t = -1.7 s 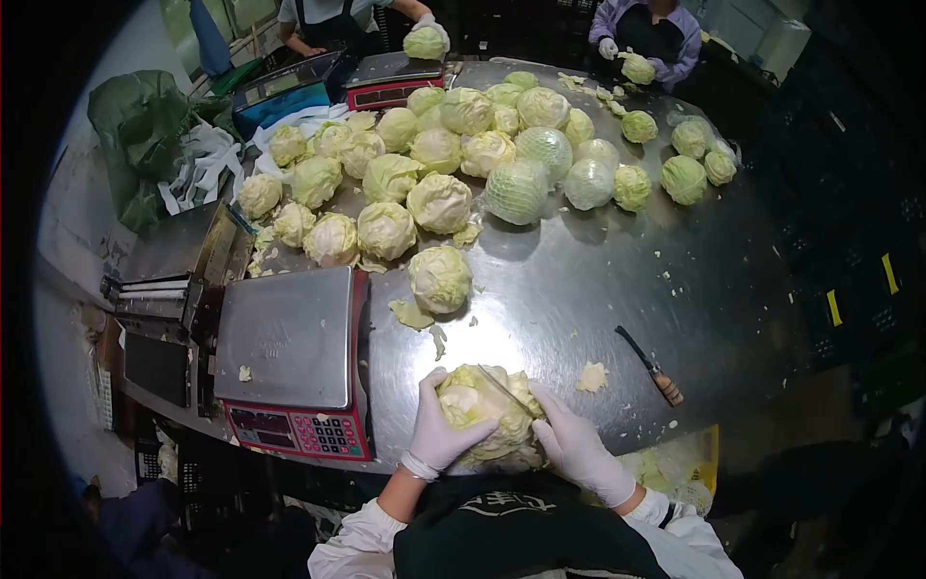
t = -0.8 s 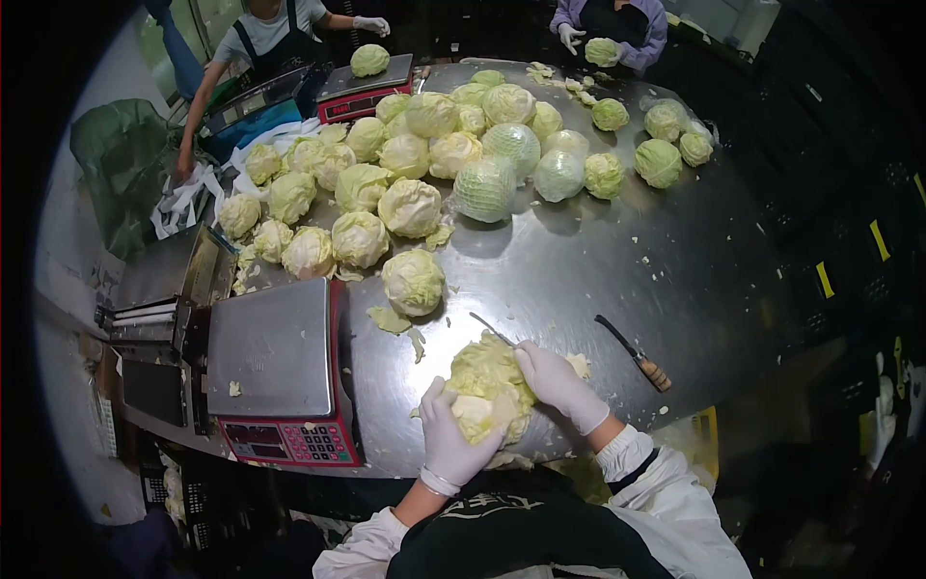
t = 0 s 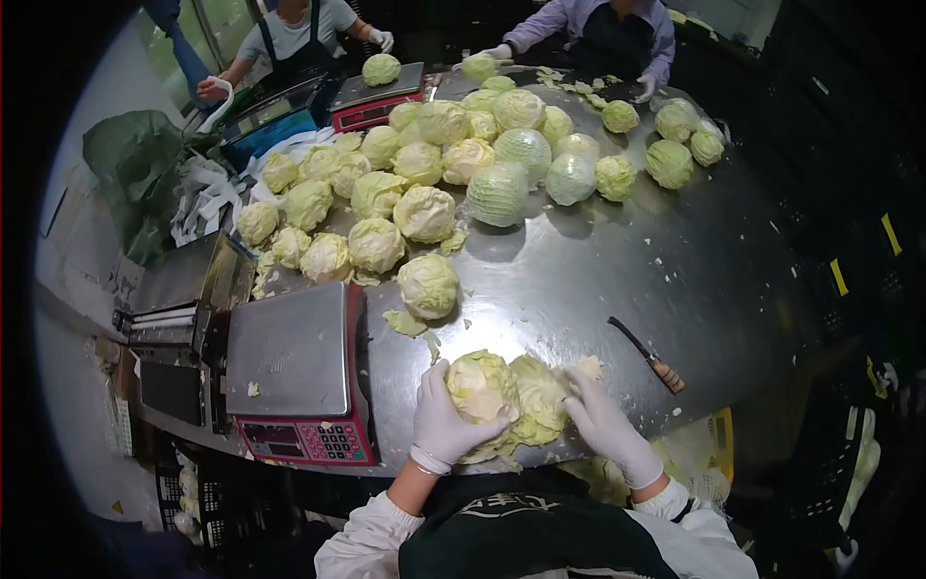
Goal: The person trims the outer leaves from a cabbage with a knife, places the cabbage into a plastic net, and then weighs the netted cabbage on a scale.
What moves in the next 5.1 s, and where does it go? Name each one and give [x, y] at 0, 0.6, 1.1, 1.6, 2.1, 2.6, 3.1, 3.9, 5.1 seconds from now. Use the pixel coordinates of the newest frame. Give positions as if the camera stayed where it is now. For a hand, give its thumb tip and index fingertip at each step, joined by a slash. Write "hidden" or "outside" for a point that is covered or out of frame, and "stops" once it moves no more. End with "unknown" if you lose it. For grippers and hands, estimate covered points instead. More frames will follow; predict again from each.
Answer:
large pale cabbage: [482, 391] [487, 385] [494, 381] [509, 378] [464, 407] [444, 407] [497, 402] [513, 388] [516, 393]
curved trimming knife: [554, 372] [536, 385] [514, 389] [510, 346] [504, 328] [482, 372] [495, 365] [520, 351] [573, 345]
large outer cabbage leaves: [537, 398] [539, 408] [539, 408] [525, 400] [511, 391] [515, 380] [645, 344] stops
left hand: [501, 416]/[446, 365] [501, 425]/[456, 367] [507, 425]/[458, 369] [522, 422]/[477, 368] [465, 461]/[420, 405] [440, 430]/[412, 385] [444, 397]/[495, 395] [474, 394]/[503, 393] [475, 401]/[500, 400]
right hand: [572, 398]/[577, 367] [556, 408]/[553, 379] [540, 412]/[544, 381] [535, 376]/[536, 353] [518, 351]/[521, 328] [487, 401]/[485, 383] [539, 420]/[542, 378] [536, 390]/[534, 363] [565, 351]/[571, 331]

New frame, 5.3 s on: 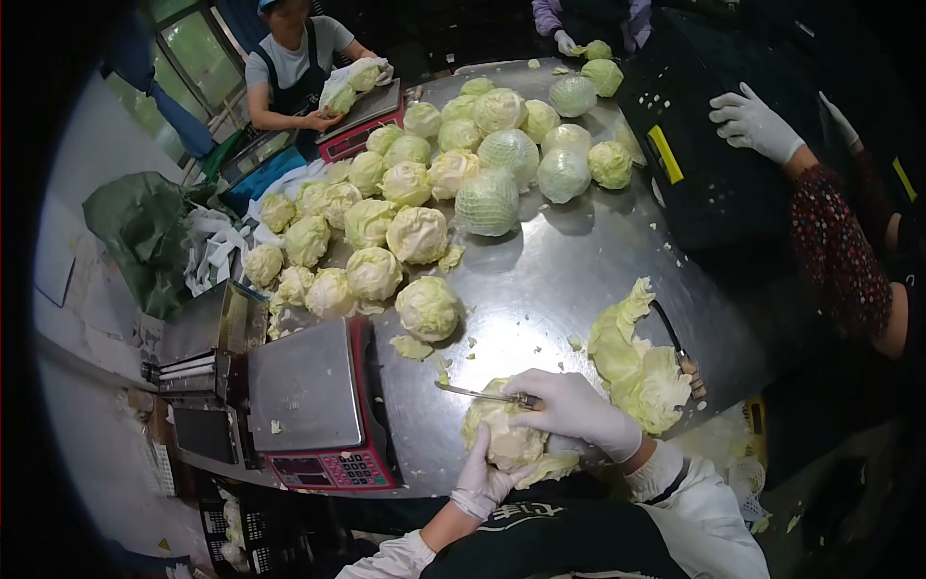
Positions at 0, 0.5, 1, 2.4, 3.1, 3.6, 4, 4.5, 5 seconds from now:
large pale cabbage: [505, 426] [508, 420] [468, 421] [429, 395] [322, 281] [322, 281] [322, 281] [322, 281] [313, 287]
curved trimming knife: [489, 395] [600, 301] [487, 368] [619, 379] [636, 370] [631, 348] [737, 426] [683, 415] [613, 397]
large outer cabbage leaves: [637, 365] [637, 365] [637, 365] [645, 376] [693, 375] [682, 394] [682, 461] hidden hidden
loose cabbage leaf: [550, 469] [550, 469] [550, 469] [550, 469] [550, 469] [615, 440] hidden hidden hidden
plastic-wrapped cabbage: hidden hidden [568, 274] [568, 274] [568, 274] [568, 274] [568, 274] [566, 288] [550, 361]
left hand: [483, 422]/[511, 418] [482, 423]/[506, 419] [424, 428]/[424, 422] [383, 391]/[424, 364] [412, 317]/[404, 292] [607, 450]/[588, 385] [665, 411]/[673, 365] [584, 319]/[537, 261] [383, 325]/[346, 281]
right hand: [521, 418]/[517, 385] [585, 340]/[584, 339] [501, 405]/[501, 387] [604, 409]/[608, 393] [625, 410]/[632, 393] [631, 384]/[642, 358] [716, 449]/[723, 438] [665, 452]/[668, 444] [607, 431]/[615, 422]

